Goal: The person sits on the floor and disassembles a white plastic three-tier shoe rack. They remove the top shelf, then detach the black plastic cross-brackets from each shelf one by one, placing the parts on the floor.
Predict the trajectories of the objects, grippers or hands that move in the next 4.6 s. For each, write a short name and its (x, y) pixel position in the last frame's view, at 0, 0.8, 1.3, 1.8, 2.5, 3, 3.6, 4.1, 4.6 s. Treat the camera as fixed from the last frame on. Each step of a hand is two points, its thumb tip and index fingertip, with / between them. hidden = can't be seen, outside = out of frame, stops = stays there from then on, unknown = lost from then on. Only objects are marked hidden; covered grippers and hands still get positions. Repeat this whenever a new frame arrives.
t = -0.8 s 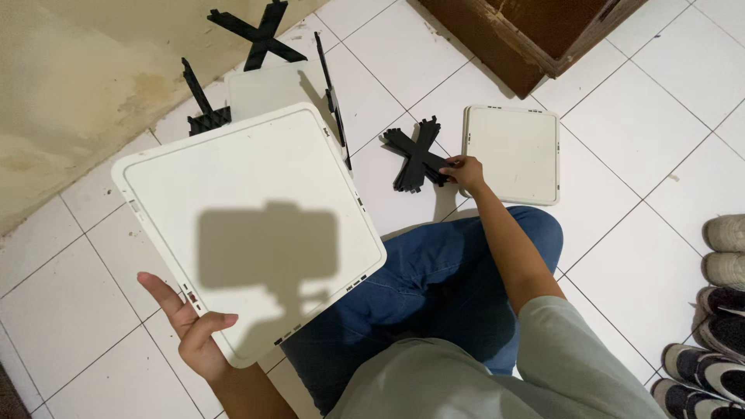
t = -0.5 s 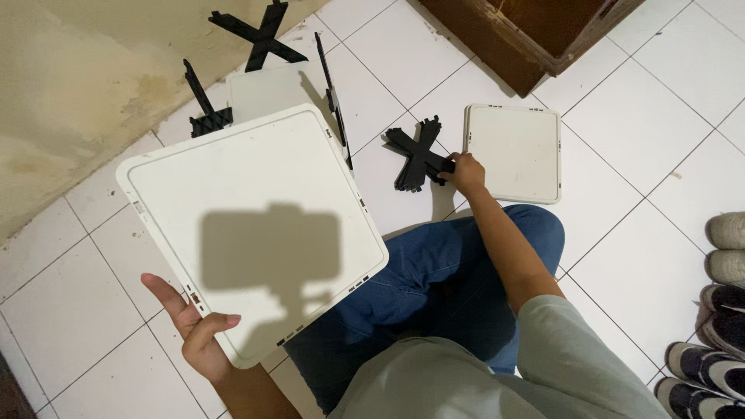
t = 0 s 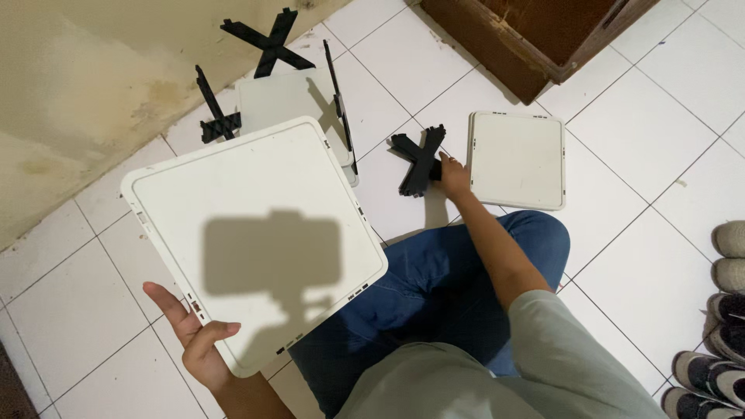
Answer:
white square plastic shelf panel: (256, 240) (331, 214) (459, 142) (512, 144) (517, 151) (516, 148) (510, 157) stops
white shoe rack with black cross-brackets: (286, 102) (286, 102) (286, 102) (286, 102) (286, 102) (286, 102) (286, 102) (286, 102) (287, 124)
left hand: (233, 327)/(154, 274) (283, 290)/(241, 242) (411, 185)/(382, 116) (462, 176)/(461, 160) (470, 175)/(469, 167) (473, 175)/(465, 156) (462, 182)/(464, 170) (286, 174)/(281, 154) (240, 155)/(239, 148)
right hand: (432, 181)/(441, 150) (438, 172)/(445, 150) (549, 166)/(527, 158) (565, 168)/(562, 161) (559, 169)/(563, 164) (559, 170)/(562, 167) (555, 164)/(571, 158) (432, 159)/(432, 137) (345, 135)/(354, 116)

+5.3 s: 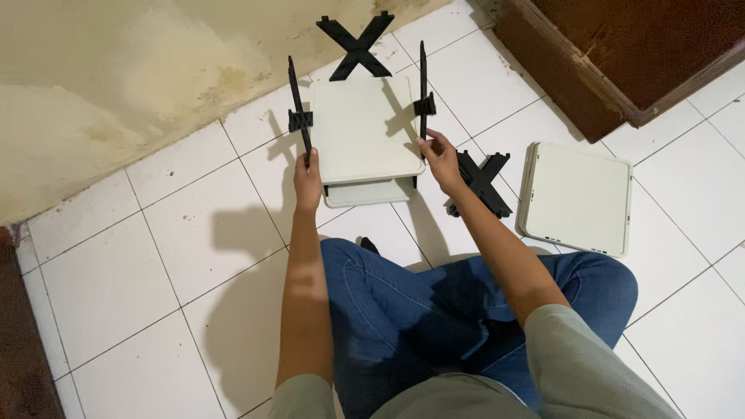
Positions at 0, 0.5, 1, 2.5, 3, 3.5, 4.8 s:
right hand: (417, 141)/(422, 131) (423, 130)/(419, 125) (429, 114)/(413, 124) (419, 118)/(412, 129) (428, 121)/(415, 133) (425, 169)/(423, 142) (412, 155)/(424, 123)

